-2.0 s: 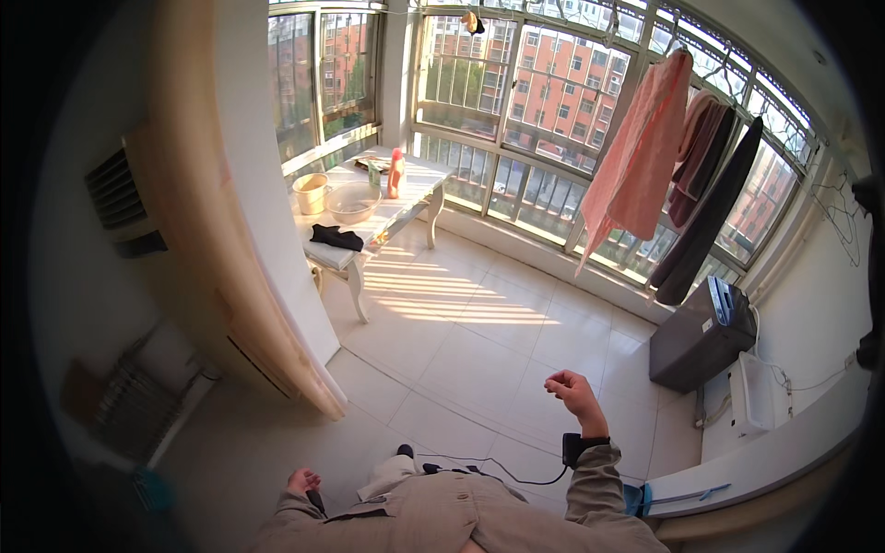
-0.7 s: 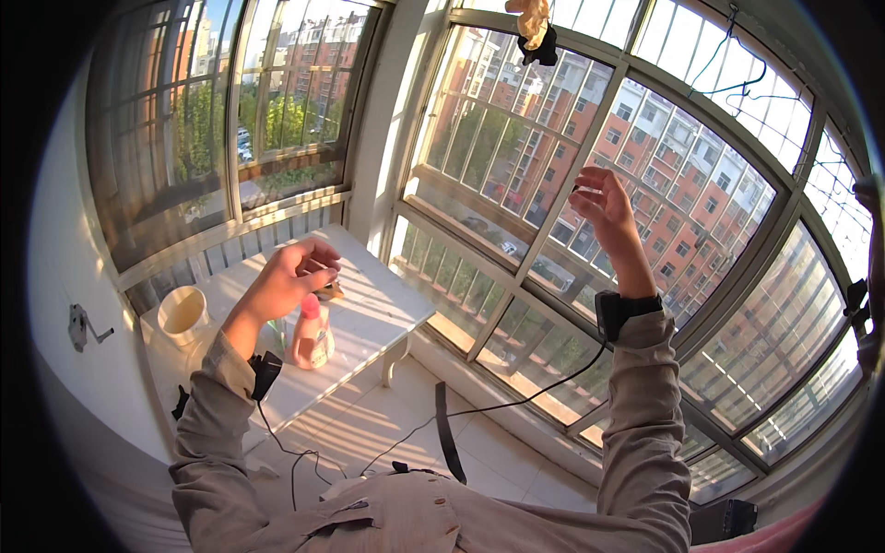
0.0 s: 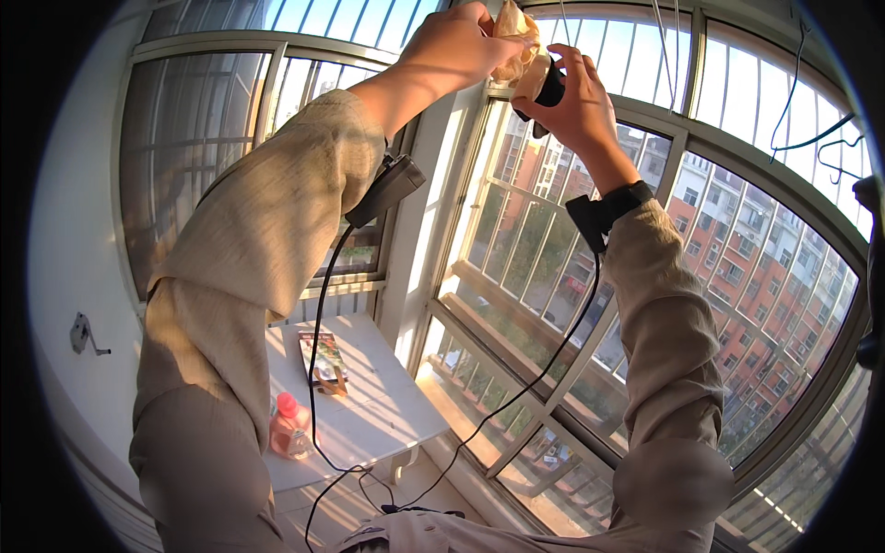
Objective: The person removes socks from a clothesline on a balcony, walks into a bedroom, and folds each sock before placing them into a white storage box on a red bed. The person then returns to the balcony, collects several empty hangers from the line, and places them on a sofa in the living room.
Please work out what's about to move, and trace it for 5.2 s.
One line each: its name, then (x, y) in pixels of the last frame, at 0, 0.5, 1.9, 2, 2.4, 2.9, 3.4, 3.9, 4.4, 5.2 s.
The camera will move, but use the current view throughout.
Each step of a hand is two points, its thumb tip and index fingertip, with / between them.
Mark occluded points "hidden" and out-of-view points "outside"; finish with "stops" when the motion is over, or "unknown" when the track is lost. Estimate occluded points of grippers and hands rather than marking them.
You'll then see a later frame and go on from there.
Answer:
beige sock: (516, 39) (516, 84) (480, 61) (479, 58) (506, 75) (538, 365) (672, 495) (735, 528) outside outside
pair of black socks: (548, 88) (548, 88) (551, 85) (560, 87) (520, 294) (537, 443) (667, 547) outside hidden hidden
left hand: (517, 38)/(494, 40) (476, 119)/(461, 121) (461, 28)/(459, 25) (443, 31)/(448, 22) (460, 52)/(471, 38) (559, 401)/(564, 388) (655, 547)/(666, 541) outside outside unknown
right hand: (524, 99)/(555, 52) (483, 125)/(481, 112) (577, 82)/(571, 86) (583, 110)/(583, 114) (532, 260)/(531, 258) (563, 400)/(558, 378) (760, 529)/(764, 520) unknown

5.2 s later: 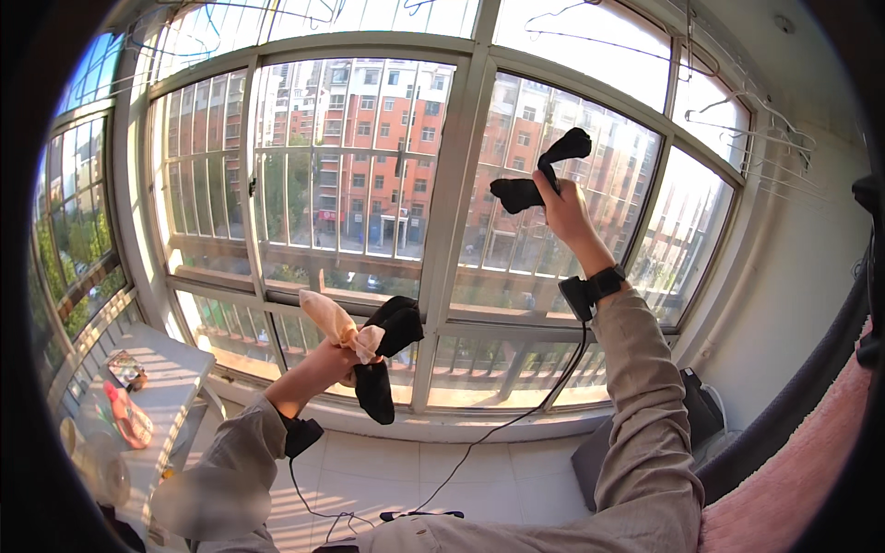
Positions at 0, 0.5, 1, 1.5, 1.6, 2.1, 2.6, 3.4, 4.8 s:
beige sock: (336, 324) (180, 521) hidden hidden hidden hidden hidden hidden hidden
pair of black socks: (384, 354) (220, 525) hidden hidden hidden hidden hidden hidden hidden
pair of black socks: (541, 174) (264, 481) outside hidden hidden hidden hidden hidden hidden
left hand: (375, 352)/(375, 342) (207, 512)/(227, 515) unknown
right hand: (536, 173)/(541, 205) (253, 489)/(234, 458) outside unknown

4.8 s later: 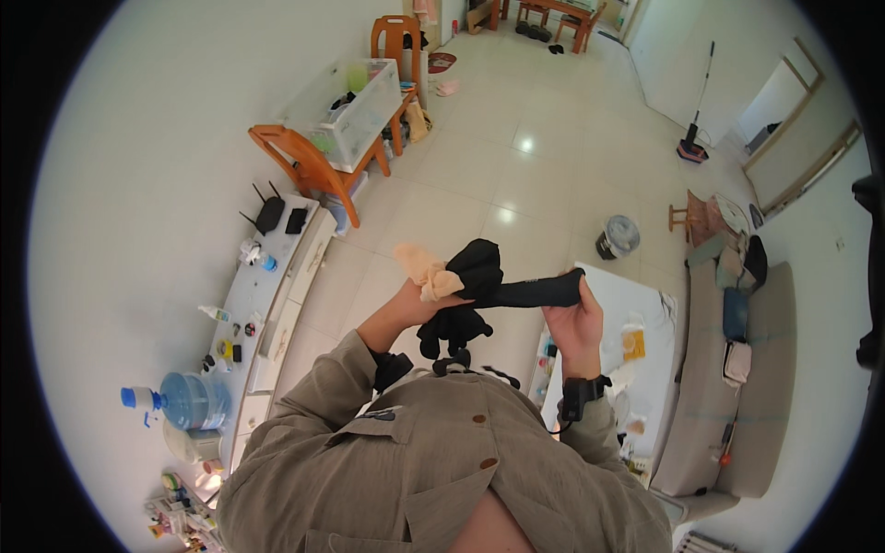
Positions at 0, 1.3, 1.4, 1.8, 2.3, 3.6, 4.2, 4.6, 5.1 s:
beige sock: (427, 272) (601, 57) (603, 54) (635, 54) (691, 76) (774, 143) (804, 188) (819, 221) (830, 266)
pair of black socks: (470, 270) (614, 57) (615, 54) (647, 61) (698, 84) (777, 150) (805, 192) (819, 225) (830, 270)
pair of black socks: (498, 297) (628, 72) (628, 67) (654, 65) (702, 87) (779, 150) (801, 188) (815, 218) (830, 266)
left hand: (466, 305)/(461, 288) (608, 63)/(604, 63) (610, 60)/(606, 60) (642, 61)/(639, 60) (695, 84)/(697, 85) (775, 148)/(775, 149) (803, 189)/(803, 191) (817, 222)/(817, 224) (828, 266)/(828, 270)
right hand: (585, 278)/(574, 273) (651, 76)/(647, 74) (649, 71)/(645, 69) (672, 68)/(671, 69) (711, 92)/(711, 92) (789, 156)/(789, 157) (806, 195)/(805, 196) (815, 218)/(816, 221) (834, 268)/(833, 267)

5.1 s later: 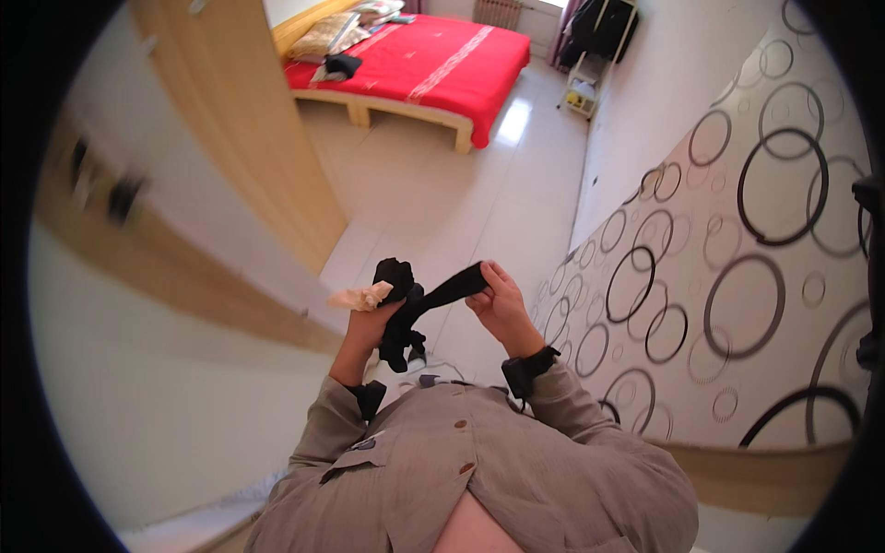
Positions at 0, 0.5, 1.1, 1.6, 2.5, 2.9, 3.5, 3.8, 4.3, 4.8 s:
beige sock: (361, 297) (508, 140) (534, 62) (572, 39) (516, 15) (498, 35) (488, 61) (488, 61) (488, 61) (495, 56)
pair of black socks: (393, 283) (536, 130) (552, 53) (583, 34) (529, 9) (511, 32) (499, 61) (499, 61) (499, 60) (509, 52)
pair of black socks: (431, 299) (545, 160) (556, 70) (583, 49) (530, 20) (510, 44) (497, 73) (497, 73) (497, 73) (507, 64)
white storage box: hidden (584, 92) (584, 92) (584, 92) hidden hidden (590, 81) (588, 77) (590, 81) (570, 60)
white box lid: hidden hidden hidden hidden hidden hidden (590, 77) (588, 74) (591, 78) (571, 60)
left hand: (403, 304)/(399, 292) (527, 160)/(523, 155) (551, 71)/(547, 72) (576, 44)/(574, 44) (528, 19)/(522, 18) (507, 40)/(499, 39) (494, 68)/(488, 64) (493, 67)/(487, 63) (493, 67)/(488, 64) (502, 61)/(497, 58)
right hand: (484, 270)/(480, 276) (586, 166)/(578, 164) (585, 69)/(582, 71) (616, 57)/(614, 61) (561, 38)/(562, 39) (573, 69)/(570, 74) (589, 81)/(585, 86) (587, 79)/(583, 83) (589, 84)/(586, 85) (567, 69)/(565, 71)

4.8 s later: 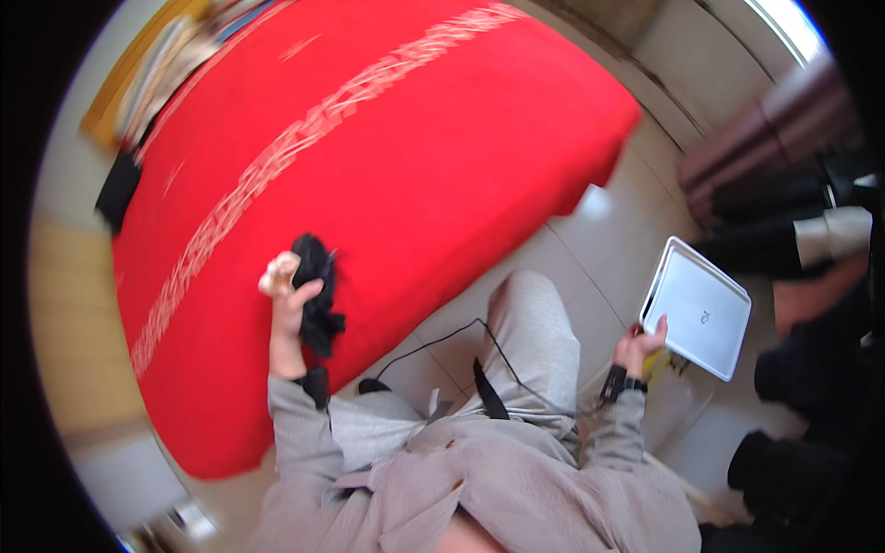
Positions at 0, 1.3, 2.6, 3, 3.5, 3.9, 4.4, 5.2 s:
beige sock: (279, 274) (190, 335) (309, 304) (308, 325) (315, 350) (306, 364) (304, 398) (318, 350)
beige sock: hidden (201, 362) (201, 362) (201, 362) (201, 362) (201, 362) (201, 362) (216, 342)
pair of black socks: (312, 288) (218, 346) stops
pair of black socks: (325, 315) (245, 312) stops
white storage box: (694, 312) (302, 251) stops
white box lid: (698, 308) (408, 97) (426, 125) stops
left hand: (317, 288)/(299, 267) (190, 339)/(190, 337) (276, 345)/(277, 342) (264, 346)/(258, 336) (303, 383)/(297, 375) (302, 408)/(276, 363) (321, 443)/(289, 396) (214, 341)/(215, 342)
right hand: (664, 316)/(654, 312) (481, 131)/(481, 141) (340, 233)/(325, 223) (347, 254)/(341, 251) (348, 312)/(346, 311) (369, 293)/(354, 297) (317, 392)/(309, 383) (324, 331)/(331, 337)

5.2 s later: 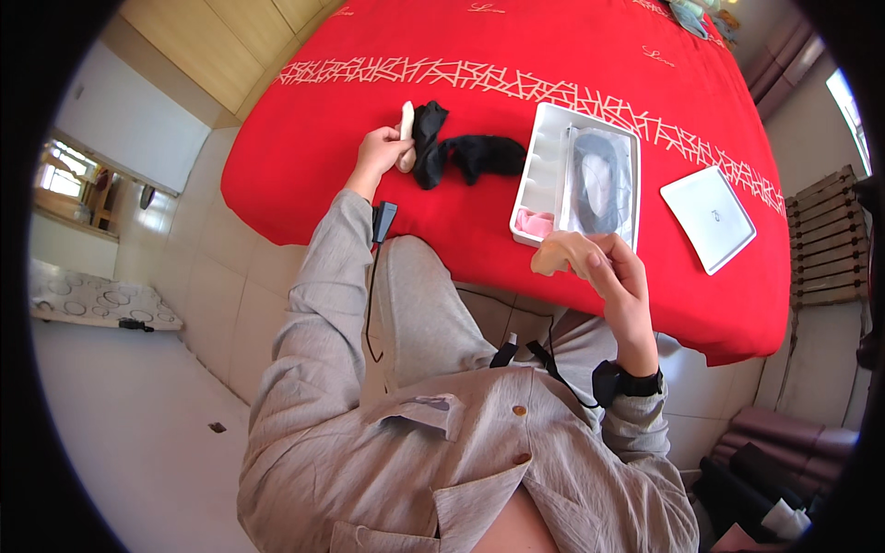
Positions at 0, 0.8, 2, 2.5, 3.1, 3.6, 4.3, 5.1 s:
beige sock: (564, 254) (581, 311) (564, 314) (599, 303) (575, 284) (558, 289) (546, 300) (559, 298)
beige sock: (407, 137) (558, 256) (550, 267) (532, 273) (552, 331) (539, 285) (543, 286) (566, 284)
left hand: (406, 134)/(401, 135) (513, 272)/(507, 260) (539, 228)/(537, 218) (529, 234)/(530, 196) (536, 274)/(553, 271) (527, 261)/(530, 266) (532, 309)/(528, 289) (552, 309)/(566, 257)
right hand: (595, 253)/(582, 259) (602, 250)/(604, 237) (572, 264)/(566, 256) (600, 269)/(615, 227) (602, 285)/(598, 255) (601, 329)/(591, 305) (563, 316)/(571, 298) (561, 290)/(567, 267)

